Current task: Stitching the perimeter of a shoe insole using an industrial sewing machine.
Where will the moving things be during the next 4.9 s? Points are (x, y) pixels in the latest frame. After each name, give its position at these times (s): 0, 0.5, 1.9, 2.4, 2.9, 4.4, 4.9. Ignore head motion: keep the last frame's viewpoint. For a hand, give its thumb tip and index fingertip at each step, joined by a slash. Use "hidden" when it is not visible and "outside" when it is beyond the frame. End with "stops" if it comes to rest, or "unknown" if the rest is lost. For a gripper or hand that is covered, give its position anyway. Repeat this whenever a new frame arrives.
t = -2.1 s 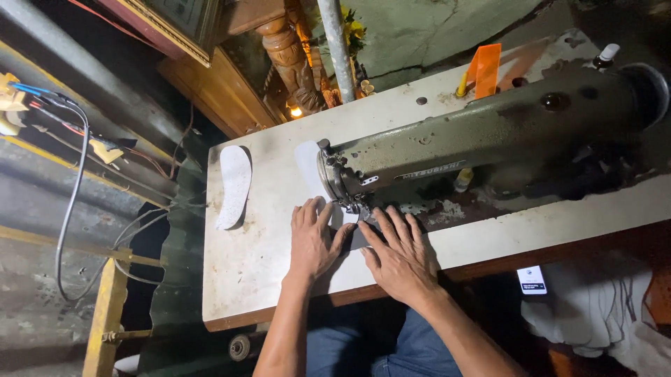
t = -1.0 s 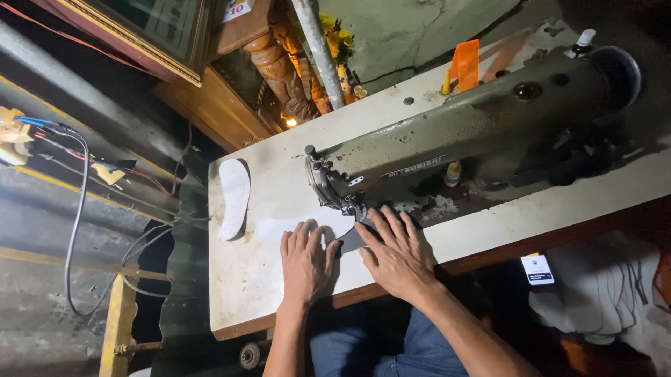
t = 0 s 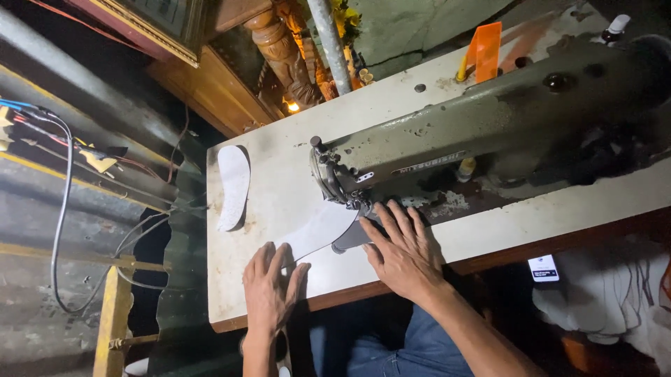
white shoe insole: (312, 235) (328, 245) (340, 243) (339, 237) (341, 230) (338, 213) (336, 206)
left hand: (305, 268)/(287, 246) (314, 302)/(307, 284) (338, 304)/(332, 280) (336, 295)/(331, 271) (350, 289)/(341, 264) (361, 264)/(346, 239) (357, 258)/(342, 234)

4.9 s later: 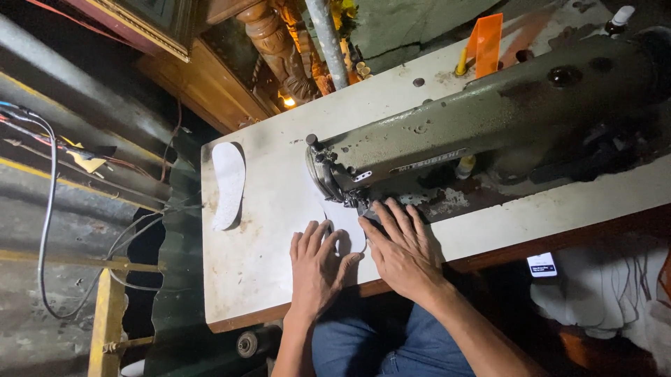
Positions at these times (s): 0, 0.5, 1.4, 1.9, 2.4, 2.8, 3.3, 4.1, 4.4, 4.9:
white shoe insole: (334, 204) (332, 196) (329, 185) (328, 184) (319, 183) (309, 192) (307, 213) (322, 245) (337, 250) (343, 252)
left hand: (356, 256)/(341, 232) (355, 246)/(338, 224) (357, 235)/(334, 207) (355, 231)/(337, 187) (354, 222)/(330, 183) (348, 225)/(324, 196) (344, 244)/(318, 215) (332, 299)/(312, 278) (354, 321)/(350, 300) (369, 313)/(352, 285)

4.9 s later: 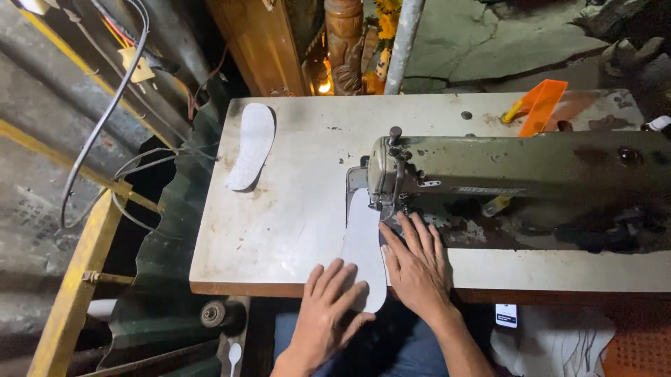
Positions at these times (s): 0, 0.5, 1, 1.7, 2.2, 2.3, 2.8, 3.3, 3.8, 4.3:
white shoe insole: (364, 249) (366, 243) (367, 236) (367, 226) (366, 221) (367, 219) (368, 213) (367, 206) (368, 202) (368, 197)
left hand: (375, 316)/(365, 284) (380, 311)/(365, 263) (377, 302)/(362, 256) (376, 291)/(358, 246) (377, 284)/(359, 241) (377, 282)/(360, 241) (378, 273)/(359, 232) (371, 264)/(359, 226) (368, 255)/(358, 219) (368, 248)/(364, 211)

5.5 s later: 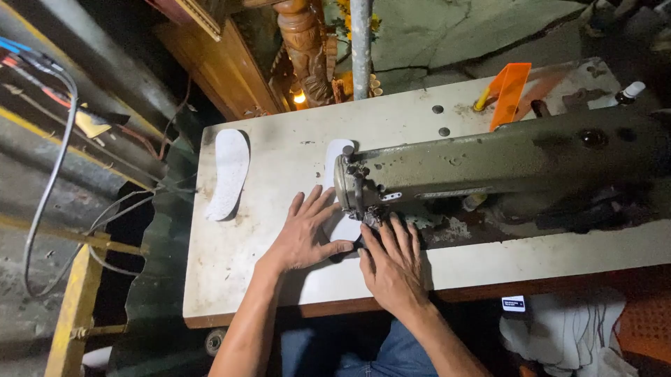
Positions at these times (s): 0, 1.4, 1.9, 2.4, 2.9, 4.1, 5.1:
white shoe insole: (341, 194) (312, 198) (302, 224) (311, 238) (316, 245) (337, 250) (341, 240)
left hand: (349, 246)/(343, 200) (340, 237)/(330, 212) (345, 259)/(330, 232) (321, 271)/(301, 240) (299, 288)/(287, 265) (325, 315)/(322, 301) (340, 304)/(333, 287)

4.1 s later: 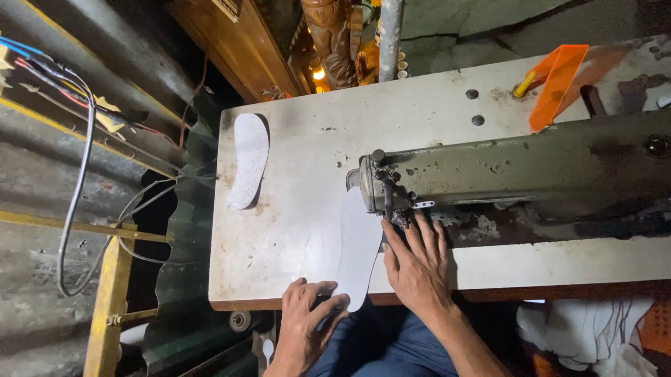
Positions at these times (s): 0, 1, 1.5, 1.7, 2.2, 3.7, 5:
white shoe insole: (359, 246) (363, 237) (363, 232) (363, 229) (363, 224) (362, 208) (361, 192)
left hand: (346, 311)/(343, 297) (361, 301)/(355, 284) (364, 294)/(357, 281) (367, 292)/(358, 276) (369, 286)/(361, 271) (375, 268)/(363, 240) (374, 249)/(363, 212)

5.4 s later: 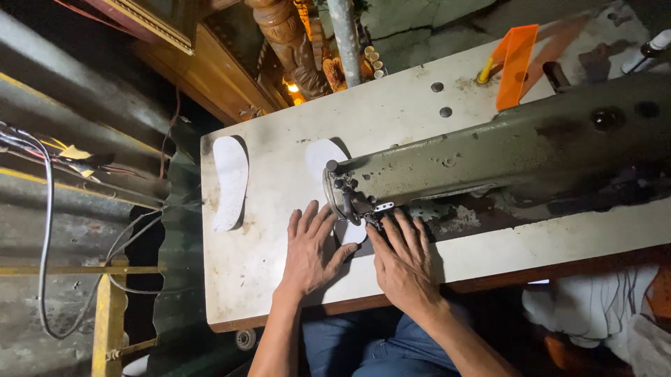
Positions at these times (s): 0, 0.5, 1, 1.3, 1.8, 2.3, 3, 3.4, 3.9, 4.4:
white shoe insole: (334, 193) (334, 187) (328, 183) (317, 187) (310, 203) (307, 218) (309, 231) (331, 265) (360, 272) (362, 266)
left hand: (354, 246)/(337, 211) (351, 239)/(337, 209) (349, 235)/(335, 193) (351, 234)/(332, 199) (345, 237)/(333, 214) (354, 235)/(330, 209) (317, 257)/(292, 231) (339, 324)/(320, 290) (371, 336)/(354, 303) (379, 333)/(358, 278)
right hand: (380, 249)/(368, 224) (381, 251)/(367, 226) (379, 249)/(362, 226) (365, 250)/(359, 226) (363, 249)/(362, 226) (365, 249)/(364, 226) (369, 249)/(369, 221) (371, 245)/(368, 221) (377, 246)/(369, 221) (378, 245)/(370, 223)

